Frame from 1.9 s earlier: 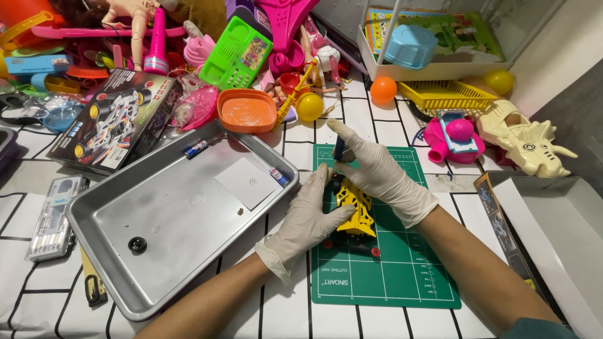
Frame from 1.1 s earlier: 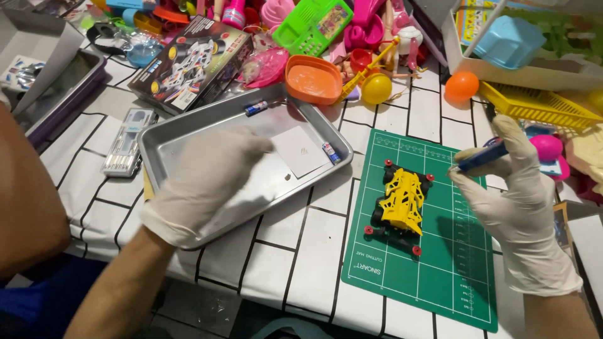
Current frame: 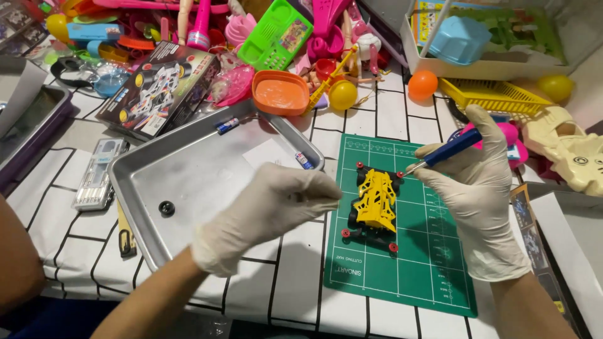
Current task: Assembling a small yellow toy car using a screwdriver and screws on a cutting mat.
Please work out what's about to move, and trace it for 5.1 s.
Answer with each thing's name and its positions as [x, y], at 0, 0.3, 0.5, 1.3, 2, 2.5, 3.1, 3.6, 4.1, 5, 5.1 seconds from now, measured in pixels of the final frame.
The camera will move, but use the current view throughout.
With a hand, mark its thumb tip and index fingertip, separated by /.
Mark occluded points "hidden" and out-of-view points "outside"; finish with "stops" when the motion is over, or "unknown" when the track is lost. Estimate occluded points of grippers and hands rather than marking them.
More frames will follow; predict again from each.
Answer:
blue-handled screwdriver: [447, 151] [431, 159] [422, 167] [415, 180] [414, 180] [412, 175] [413, 175] [389, 202] [360, 217] [354, 221] [354, 221]
left hand: [337, 206]/[335, 202] [368, 184]/[374, 173] [371, 186]/[377, 171] [386, 196]/[381, 173] [383, 197]/[379, 176] [379, 191]/[375, 172] [376, 191]/[374, 167] [344, 192]/[349, 182] [353, 205]/[354, 186] [348, 223]/[354, 201] [351, 220]/[355, 197]
right hand: [415, 172]/[467, 111] [402, 177]/[454, 118] [395, 185]/[444, 133] [390, 190]/[443, 142] [388, 194]/[434, 141] [409, 180]/[425, 147] [416, 180]/[436, 152] [387, 206]/[393, 178] [364, 217]/[359, 197] [359, 220]/[351, 203] [362, 220]/[355, 203]

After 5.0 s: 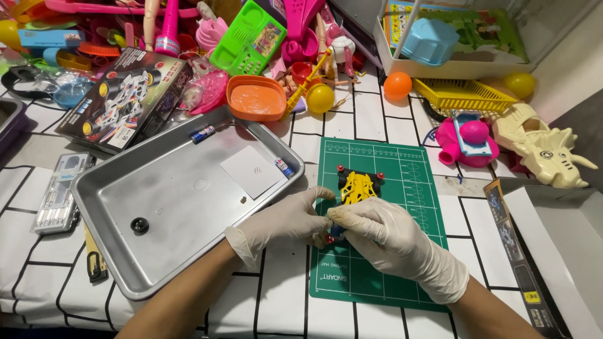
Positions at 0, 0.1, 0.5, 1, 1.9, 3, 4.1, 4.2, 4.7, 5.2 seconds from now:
blue-handled screwdriver: [336, 230] [337, 229] [338, 227] [338, 231] [338, 240] [338, 239] [335, 243] [334, 241] [337, 236] [340, 225]
right hand: [342, 227]/[332, 212] [345, 227]/[337, 211] [349, 226]/[341, 209] [349, 228]/[343, 212] [343, 243]/[339, 226] [345, 241]/[341, 224] [341, 240]/[330, 230] [341, 241]/[334, 230] [343, 238]/[338, 226] [352, 224]/[345, 206]

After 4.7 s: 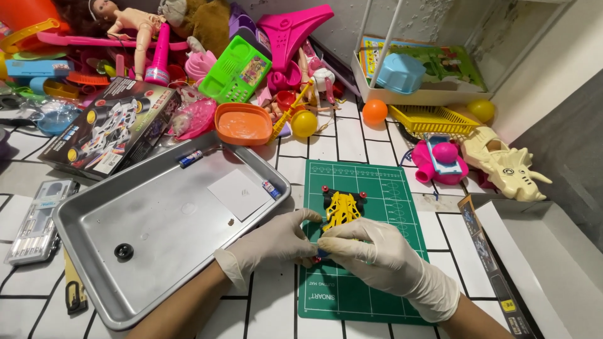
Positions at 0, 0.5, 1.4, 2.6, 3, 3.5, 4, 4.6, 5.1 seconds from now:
blue-handled screwdriver: [323, 251] [326, 240] [326, 251] [338, 242] [344, 236] [357, 221] [360, 216] [370, 211] [373, 205]
left hand: [319, 252]/[323, 222] [320, 252]/[323, 223] [312, 279]/[314, 260] [324, 273]/[328, 262] [321, 260]/[330, 250] [94, 223]/[97, 215] [90, 224]/[100, 223] [307, 227]/[320, 222] [348, 230]/[346, 201]
right hand: [329, 253]/[324, 241] [337, 240]/[330, 222] [332, 242]/[327, 234] [345, 239]/[341, 227] [357, 229]/[353, 215] [364, 213]/[366, 199] [368, 208]/[372, 195] [378, 206]/[384, 192] [381, 204]/[395, 185]

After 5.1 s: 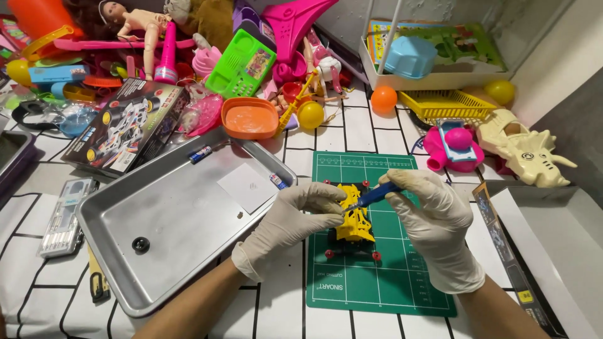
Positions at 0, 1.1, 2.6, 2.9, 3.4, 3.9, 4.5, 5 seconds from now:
blue-handled screwdriver: [374, 196] [369, 199] [393, 208] [401, 232] [397, 234] [392, 235] stops
left hand: [350, 222]/[348, 192] [345, 216]/[340, 190] [353, 241]/[356, 214] [364, 267]/[379, 234] [372, 265]/[383, 225] [373, 264]/[380, 227] stops
right hand: [383, 194]/[396, 174] [372, 199]/[385, 185] [392, 216]/[412, 185] [399, 238]/[411, 213] [395, 237]/[405, 216] [392, 238]/[401, 220] [388, 237]/[395, 221] [394, 233]/[394, 220]

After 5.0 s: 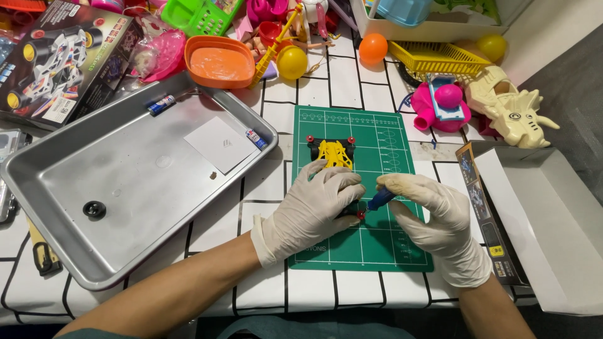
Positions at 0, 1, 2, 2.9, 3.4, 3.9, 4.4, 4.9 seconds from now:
right hand: [385, 195]/[389, 182] [390, 193]/[391, 185] [380, 203]/[381, 196] [378, 202]/[382, 194] [382, 205]/[384, 201] [379, 205]/[381, 194] [380, 205]/[384, 197] [379, 200]/[378, 192]

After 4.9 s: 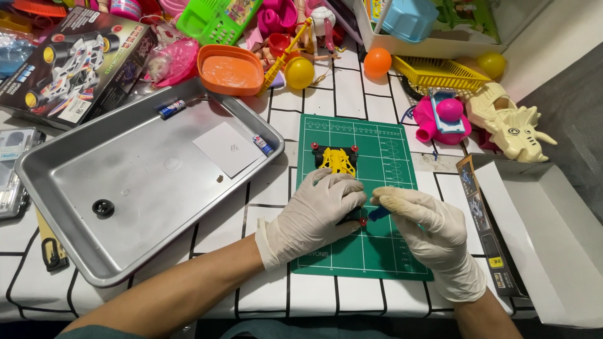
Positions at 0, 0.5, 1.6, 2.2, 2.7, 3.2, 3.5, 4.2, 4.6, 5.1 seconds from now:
blue-handled screwdriver: [379, 214] [379, 215] [381, 216] [389, 215] [396, 217] [407, 182] [389, 179] [389, 193] stops
white sheet of paper: [514, 235] [514, 235] [514, 235] [514, 235] [514, 235] [514, 235] [514, 235] [514, 235] [532, 244] [553, 236]
left hand: [361, 223]/[364, 200] [360, 224]/[363, 200] [360, 224]/[363, 201] [360, 224]/[362, 201] [360, 224]/[363, 200] [364, 213]/[365, 173] [341, 190]/[327, 154] [342, 189]/[326, 155] [348, 190]/[329, 159] [352, 194]/[327, 151]
right hand: [382, 207]/[381, 199] [382, 213]/[383, 202] [377, 220]/[381, 203] [373, 216]/[391, 196] [374, 229]/[396, 207] [397, 179]/[420, 182] [389, 189]/[405, 194] [419, 196]/[428, 180] [500, 237]/[522, 235] [536, 241]/[546, 239]

